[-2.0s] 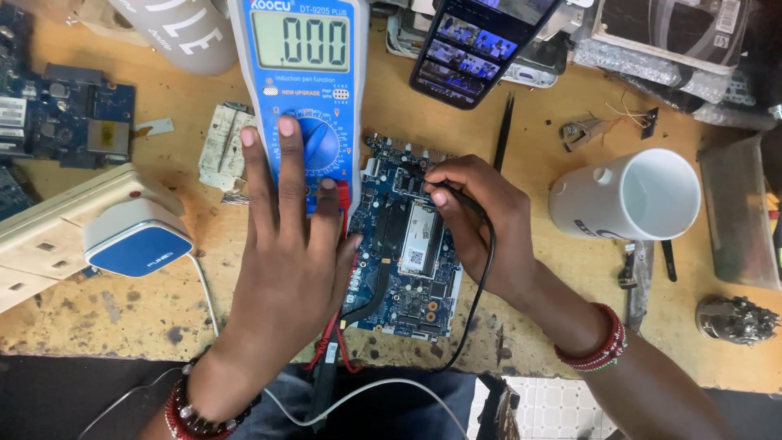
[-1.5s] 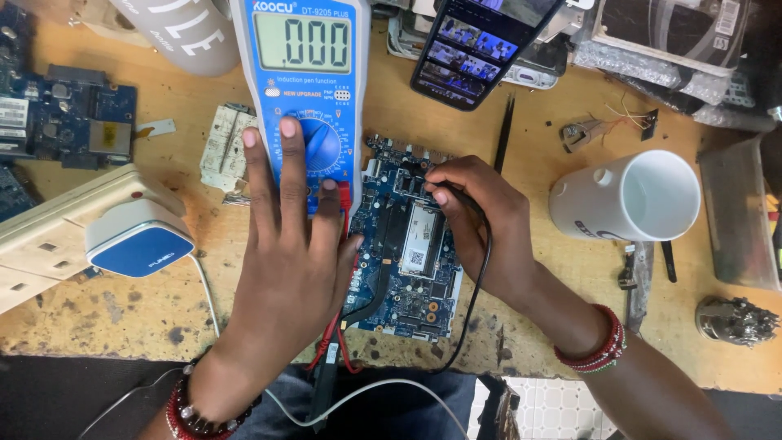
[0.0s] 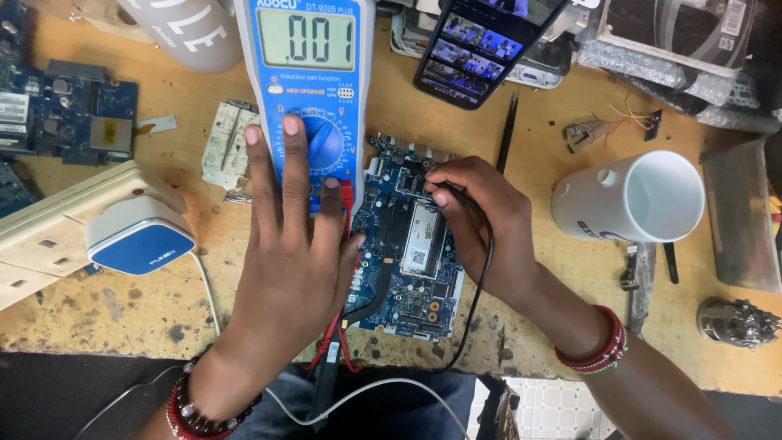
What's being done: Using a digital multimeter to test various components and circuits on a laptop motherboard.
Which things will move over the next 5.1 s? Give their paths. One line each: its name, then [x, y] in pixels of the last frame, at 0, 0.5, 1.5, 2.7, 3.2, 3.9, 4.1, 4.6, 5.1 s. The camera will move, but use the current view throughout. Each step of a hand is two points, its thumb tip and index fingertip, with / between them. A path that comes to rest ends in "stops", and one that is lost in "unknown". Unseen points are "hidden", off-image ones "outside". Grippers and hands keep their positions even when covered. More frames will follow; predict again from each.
black multimeter probe: [463, 198] [445, 213] [438, 222] [443, 221] [453, 204] [451, 205] [452, 206] stops
right hand: [440, 193]/[426, 179] [429, 205]/[419, 190] [414, 210]/[406, 186] [423, 208]/[408, 185] [435, 201]/[419, 181] [433, 202]/[417, 182] [432, 202]/[416, 183] [438, 200]/[421, 185] [440, 199]/[424, 183]

